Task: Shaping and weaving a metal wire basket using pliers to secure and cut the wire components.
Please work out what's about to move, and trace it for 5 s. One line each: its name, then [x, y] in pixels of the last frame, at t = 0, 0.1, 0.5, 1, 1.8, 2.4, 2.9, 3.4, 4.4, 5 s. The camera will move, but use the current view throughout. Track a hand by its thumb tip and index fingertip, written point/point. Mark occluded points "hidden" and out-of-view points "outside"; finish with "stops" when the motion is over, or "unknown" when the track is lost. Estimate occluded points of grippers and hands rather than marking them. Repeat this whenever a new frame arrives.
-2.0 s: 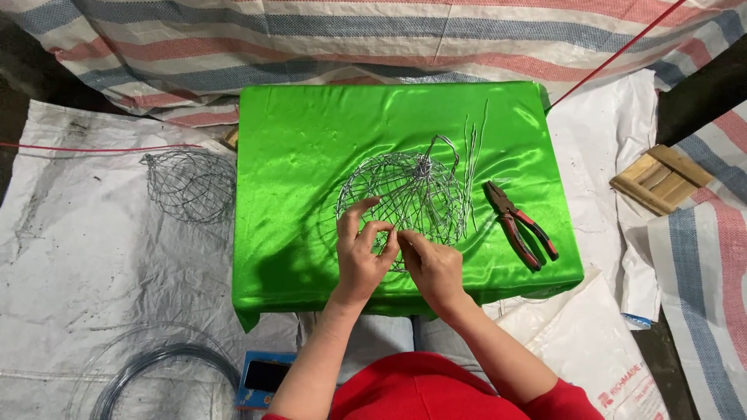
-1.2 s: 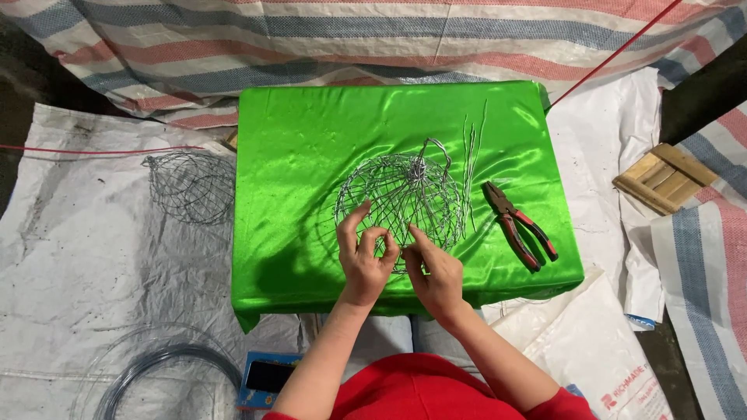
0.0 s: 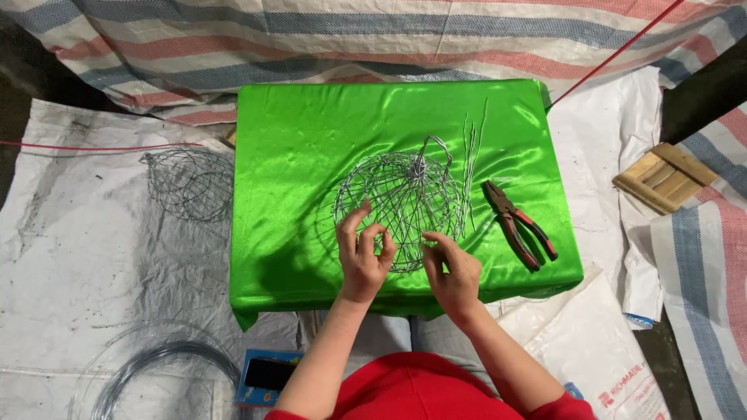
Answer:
round wire basket with hook: [400, 210] [400, 210] [399, 212] [399, 210] [400, 211] [400, 211] [404, 219] [400, 221] [395, 247] [383, 244]
left hand: [389, 230]/[385, 231] [388, 230]/[385, 229] [409, 232]/[406, 219] [413, 213]/[414, 209] [413, 219]/[413, 215] [412, 227]/[409, 218] [421, 182]/[417, 161] [396, 163]/[406, 147] [385, 187]/[408, 202] [395, 204]/[402, 173]
right hand: [428, 245]/[424, 231] [430, 241]/[435, 225] [427, 230]/[437, 215] [423, 221]/[429, 206] [427, 223]/[427, 221] [444, 227]/[444, 217] [440, 235]/[448, 214] [485, 237]/[495, 218] [459, 220]/[460, 197] [429, 211]/[427, 201]

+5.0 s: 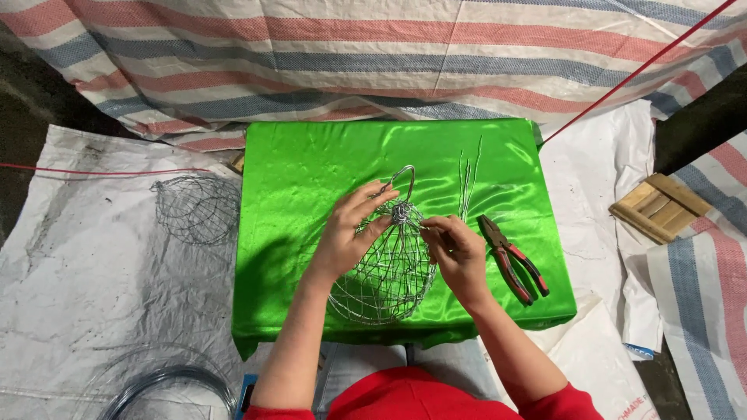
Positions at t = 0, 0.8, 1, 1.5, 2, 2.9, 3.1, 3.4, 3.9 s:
left hand: [392, 223]/[399, 194] [405, 218]/[416, 200] [430, 267]/[424, 197] [431, 261]/[416, 201] [436, 264]/[413, 201] stops
right hand: [426, 230]/[424, 221] [427, 249]/[421, 231] [429, 248]/[424, 237] [421, 235]/[423, 230] [429, 235]/[427, 234] [420, 236]/[422, 228] [418, 232]/[419, 228] [417, 230]/[416, 228] [422, 237]/[425, 228]

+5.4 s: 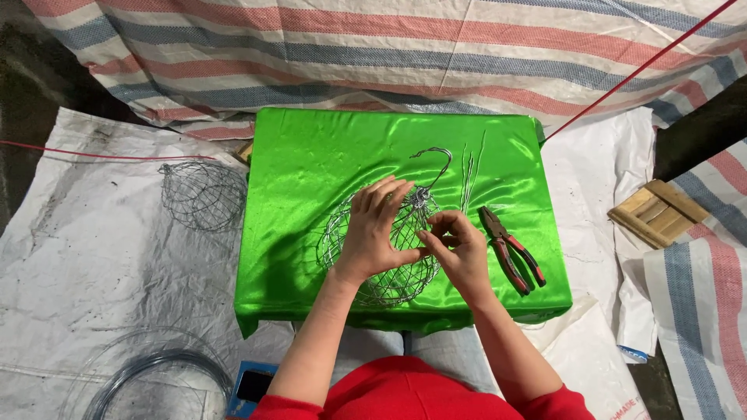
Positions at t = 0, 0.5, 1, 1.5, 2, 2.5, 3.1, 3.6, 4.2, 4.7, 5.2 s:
left hand: [429, 251]/[417, 181] [431, 256]/[411, 180] [428, 250]/[411, 183] [428, 249]/[409, 182] [428, 249]/[411, 185] [424, 247]/[410, 186] [414, 221]/[415, 183] [415, 222]/[416, 185] [406, 203]/[418, 188] [422, 208]/[421, 195] [416, 208]/[421, 194]
right hand: [421, 231]/[430, 218] [425, 233]/[429, 221] [436, 234]/[431, 230] [427, 239]/[426, 230] [432, 232]/[426, 229] [429, 236]/[425, 229] [416, 240]/[420, 221] [416, 240]/[420, 221] [409, 259]/[410, 229] [417, 254]/[420, 225] [418, 249]/[418, 225]

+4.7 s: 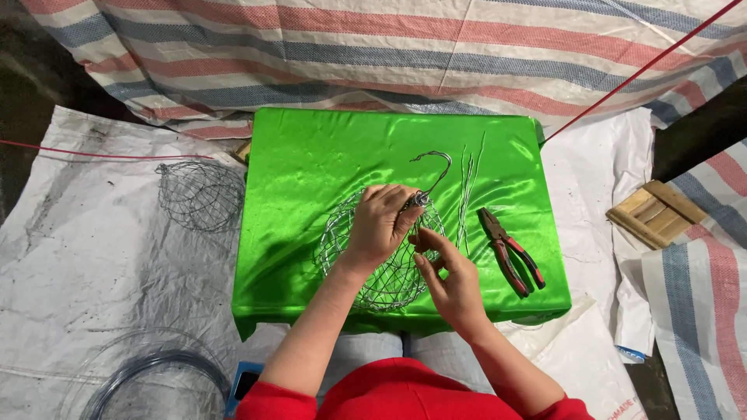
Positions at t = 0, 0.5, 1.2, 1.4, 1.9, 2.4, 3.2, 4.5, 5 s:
round wire basket with hook: [383, 246] [383, 247] [386, 245] [387, 242] [390, 242] [391, 243] [397, 225] stops
left hand: [422, 210]/[422, 197] [417, 210]/[422, 196] [405, 221]/[408, 187] [411, 244]/[399, 189] [408, 257]/[378, 192] [412, 253]/[380, 220] [427, 244]/[396, 233] [395, 247]/[358, 196] [379, 238]/[360, 197]
right hand: [417, 256]/[421, 227] [419, 251]/[418, 227] [432, 237]/[436, 214] [433, 237]/[441, 214] [424, 247]/[451, 208] [411, 253]/[439, 206] [440, 224]/[442, 193] [425, 239]/[453, 194] [424, 241]/[451, 196]

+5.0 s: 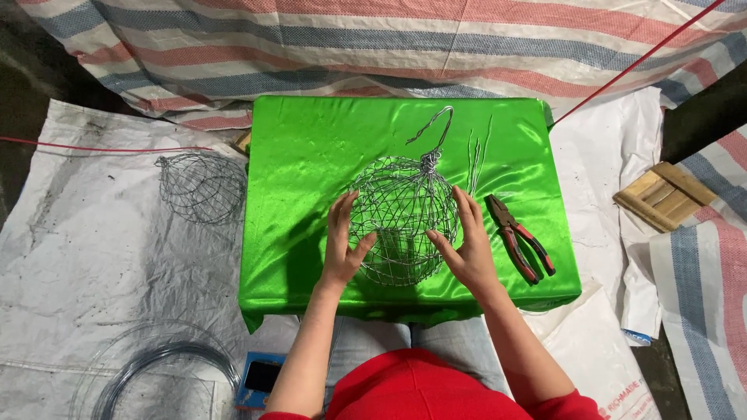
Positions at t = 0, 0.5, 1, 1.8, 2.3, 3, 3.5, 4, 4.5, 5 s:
round wire basket with hook: [403, 220] [402, 220] [402, 220] [401, 219] [401, 204] [394, 203] [395, 203] stops
red and black pliers: [514, 233] [514, 233] [514, 233] [514, 233] [514, 233] [514, 233] [508, 230] [536, 236] [454, 287] [432, 282]
left hand: [380, 231]/[359, 188] [376, 228]/[367, 195] [375, 225]/[368, 195] [372, 226]/[362, 194] [379, 229]/[358, 208] [397, 235]/[374, 220] [398, 235]/[376, 234] [384, 222]/[345, 192] [425, 200]/[392, 131] [419, 188]/[397, 136]
right hand: [427, 233]/[454, 186] [424, 235]/[451, 189] [424, 239]/[451, 191] [426, 248]/[462, 204] [439, 232]/[458, 186] [443, 200]/[437, 160] [496, 251]/[522, 223] [540, 255]/[544, 240] [453, 312]/[439, 292] [431, 309]/[418, 288]

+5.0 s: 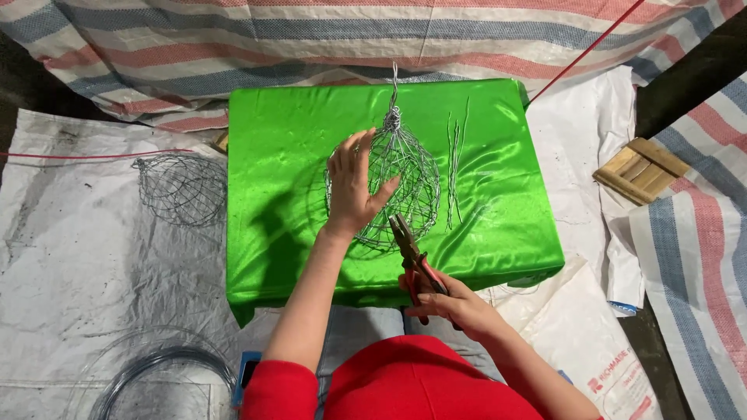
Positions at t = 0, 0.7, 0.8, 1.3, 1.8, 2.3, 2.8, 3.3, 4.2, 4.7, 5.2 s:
red and black pliers: [418, 267] [414, 253] [415, 254] [413, 255] [415, 254] [415, 259] [427, 270] [423, 268] [489, 229] stops
left hand: [402, 176]/[377, 125] [415, 191]/[377, 139] [414, 192]/[376, 140] [412, 191]/[376, 141] [411, 190]/[376, 142] [410, 190]/[376, 144] [403, 190]/[373, 144] [410, 190]/[376, 145] [415, 211]/[369, 163] [412, 216]/[368, 165] [409, 217]/[367, 164]
right hand: [419, 295]/[406, 275] [410, 285]/[409, 251] [413, 286]/[408, 250] [413, 283]/[411, 249] [414, 282]/[412, 248] [413, 286]/[409, 252] [427, 304]/[420, 272] [426, 302]/[418, 268] [482, 251]/[510, 225] [422, 220]/[433, 179] [416, 219]/[428, 181]

